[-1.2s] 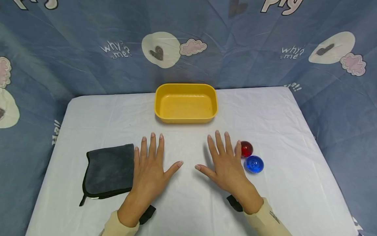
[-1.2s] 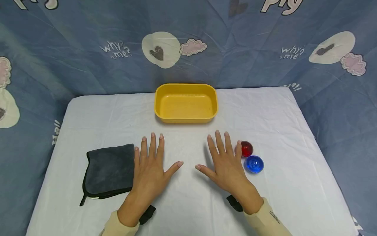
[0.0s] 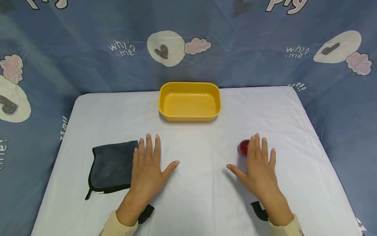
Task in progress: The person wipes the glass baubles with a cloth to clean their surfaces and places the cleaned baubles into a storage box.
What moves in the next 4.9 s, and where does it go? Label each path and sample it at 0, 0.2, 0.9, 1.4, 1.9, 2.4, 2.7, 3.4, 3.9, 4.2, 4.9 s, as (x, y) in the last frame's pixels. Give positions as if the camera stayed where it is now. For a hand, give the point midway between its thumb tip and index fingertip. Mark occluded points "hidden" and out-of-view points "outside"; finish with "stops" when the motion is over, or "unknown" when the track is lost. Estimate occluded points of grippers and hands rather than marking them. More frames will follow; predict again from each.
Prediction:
dark gray cloth: (115, 167) (115, 167) (115, 167) (112, 166) (134, 161) (161, 166) (172, 167) (181, 162) (177, 159) stops
blue glass ball: (256, 163) (256, 163) (256, 163) (255, 164) (245, 173) (223, 169) (205, 166) (195, 159) (185, 158) (184, 160) (184, 157)
left hand: (162, 149) (153, 151) (129, 159) (122, 161) (128, 155) (149, 156) (160, 157) (171, 153) (170, 152) (168, 151) (169, 154)
right hand: (232, 151) (244, 156) (247, 160) (249, 162) (238, 170) (213, 165) (197, 162) (185, 156) (174, 155) stops

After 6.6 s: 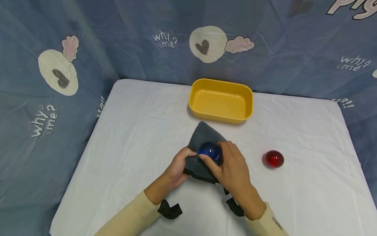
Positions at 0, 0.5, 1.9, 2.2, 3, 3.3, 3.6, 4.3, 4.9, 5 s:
left hand: (194, 150) (192, 144) (193, 138) (194, 138) (195, 140) (195, 141) (191, 140) (195, 140) stops

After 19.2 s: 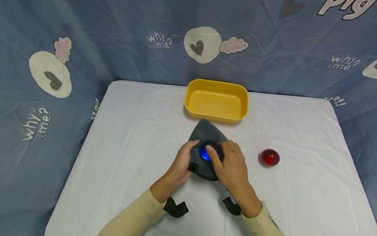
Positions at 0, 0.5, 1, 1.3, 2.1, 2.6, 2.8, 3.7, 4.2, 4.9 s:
left hand: (196, 138) (196, 138) (194, 138) (195, 138) (199, 140) (203, 142) (202, 142) (200, 143) (201, 143) (198, 141)
right hand: (206, 147) (202, 150) (204, 149) (206, 149) (207, 151) (211, 157) (211, 156) (209, 154) (212, 155) (212, 156)

